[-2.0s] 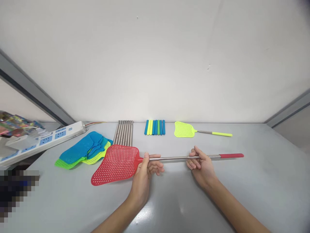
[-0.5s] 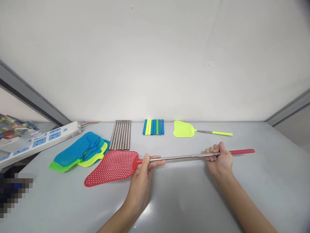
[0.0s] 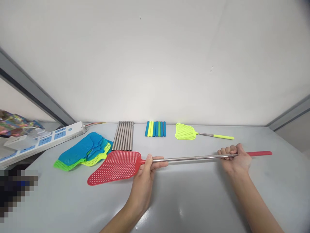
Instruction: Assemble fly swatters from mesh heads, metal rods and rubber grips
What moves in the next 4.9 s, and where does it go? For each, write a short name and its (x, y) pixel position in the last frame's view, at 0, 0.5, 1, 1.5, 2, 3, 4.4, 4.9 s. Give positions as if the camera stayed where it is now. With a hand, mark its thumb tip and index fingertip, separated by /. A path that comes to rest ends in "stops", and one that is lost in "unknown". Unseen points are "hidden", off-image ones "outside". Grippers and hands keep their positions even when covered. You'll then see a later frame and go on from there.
red fly swatter with metal rod: (179, 159) (180, 158) (175, 160) (179, 165) (181, 164) (183, 164) (177, 165) (170, 177)
left hand: (152, 157)/(164, 163) (150, 155)/(162, 157) (133, 155)/(144, 148) (139, 158)/(150, 152) (142, 159)/(154, 156) (149, 160)/(162, 161) (153, 161)/(164, 163) (161, 170)/(175, 177)
right hand: (238, 144)/(235, 155) (212, 144)/(211, 156) (191, 155)/(185, 160) (185, 160)/(178, 163) (191, 155)/(179, 159) (191, 157)/(193, 177) (188, 154)/(192, 177) (180, 163)/(182, 192)

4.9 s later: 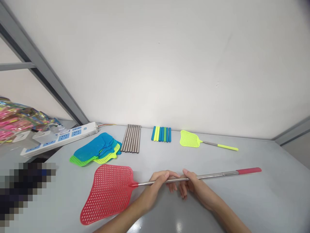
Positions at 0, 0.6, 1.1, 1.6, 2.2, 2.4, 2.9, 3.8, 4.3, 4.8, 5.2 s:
red fly swatter with metal rod: (175, 180) (176, 175) (174, 173) (171, 176) (170, 178) (172, 179) (172, 182) (173, 180) (174, 175) stops
left hand: (168, 172)/(180, 180) (168, 169)/(173, 191) (167, 169)/(166, 191) (166, 171)/(161, 191) (165, 173)/(161, 193) (166, 174)/(161, 194) (169, 176)/(164, 198) (170, 170)/(177, 197) (166, 164)/(171, 180) (160, 161)/(167, 176) (162, 165)/(168, 179)
right hand: (185, 168)/(186, 195) (198, 159)/(203, 175) (196, 159)/(201, 175) (190, 165)/(197, 184) (190, 168)/(196, 188) (190, 169)/(197, 190) (188, 170)/(193, 194) (191, 164)/(188, 184) (192, 163)/(190, 181) (192, 164)/(190, 180) (192, 163)/(191, 178)

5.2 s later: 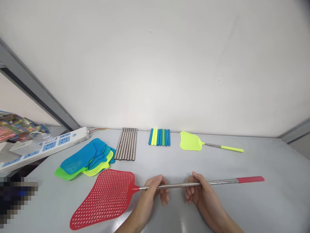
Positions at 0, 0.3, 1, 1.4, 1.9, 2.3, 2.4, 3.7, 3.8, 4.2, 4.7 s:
red fly swatter with metal rod: (174, 186) (175, 186) (174, 187) (174, 187) (175, 188) (175, 193) (174, 193) (176, 203) (177, 202) (180, 190) (181, 185)
left hand: (161, 176)/(168, 194) (161, 176)/(168, 193) (162, 176)/(169, 195) (163, 177)/(169, 196) (163, 178)/(172, 203) (164, 183)/(164, 207) (164, 184)/(163, 207) unknown
right hand: (195, 172)/(195, 192) (195, 173)/(195, 193) (194, 172)/(195, 191) (194, 172)/(195, 190) (194, 173)/(194, 200) (191, 180)/(203, 214) (190, 180)/(203, 213) (186, 187)/(196, 230) (187, 185)/(196, 229) (192, 177)/(201, 209) (198, 172)/(205, 196)

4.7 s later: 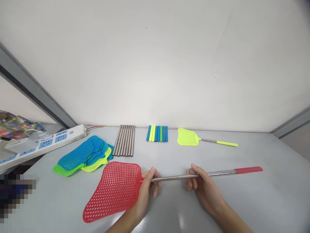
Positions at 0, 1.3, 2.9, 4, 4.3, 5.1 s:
red fly swatter with metal rod: (178, 177) (176, 187) (180, 194) (186, 172) (187, 172) (190, 174)
left hand: (153, 168)/(160, 187) (158, 177)/(160, 210) (173, 185)/(180, 216) (154, 167)/(162, 162) (150, 165)/(162, 162) (156, 170)/(167, 175)
right hand: (194, 165)/(200, 186) (186, 175)/(192, 212) (182, 179)/(183, 212) (191, 166)/(191, 181) (191, 166)/(190, 180) (195, 166)/(191, 182)

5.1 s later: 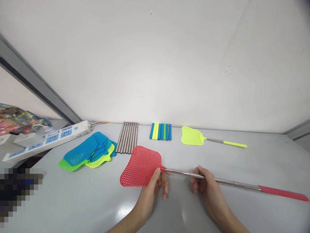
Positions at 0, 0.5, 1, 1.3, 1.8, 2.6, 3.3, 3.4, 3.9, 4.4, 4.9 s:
red fly swatter with metal rod: (195, 175) (195, 173) (208, 170) (220, 180) (227, 173) (202, 150) (199, 151) (198, 152) (193, 151) (198, 150) (205, 153)
left hand: (159, 169)/(170, 175) (157, 167)/(166, 183) (144, 155)/(145, 148) (159, 166)/(158, 158) (164, 172)/(166, 164) (163, 172)/(164, 167) (165, 169)/(165, 164) (164, 169)/(165, 165) (162, 171)/(164, 165) (160, 169)/(164, 162) (159, 168)/(157, 160)
right hand: (200, 167)/(196, 183) (201, 165)/(198, 180) (212, 164)/(211, 167) (219, 168)/(226, 170) (236, 163)/(244, 167) (215, 122)/(218, 143) (205, 131)/(208, 148) (201, 133)/(204, 150) (194, 135)/(199, 150) (223, 122)/(224, 132) (256, 118)/(262, 127)

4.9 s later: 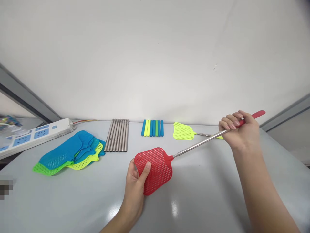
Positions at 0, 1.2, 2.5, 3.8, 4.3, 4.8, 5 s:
red fly swatter with metal rod: (195, 146) (189, 142) (179, 132) (186, 138) (193, 140) (182, 148) (183, 148)
left hand: (151, 164)/(149, 157) (137, 154)/(127, 144) (148, 163)/(148, 149) (131, 160)/(139, 146) (143, 158)/(123, 138) unknown
right hand: (238, 113)/(244, 120) (251, 118)/(256, 123) (235, 124)/(235, 127) (232, 122)/(237, 127) (237, 121)/(243, 126) (223, 122)/(229, 126) (222, 123)/(228, 127)

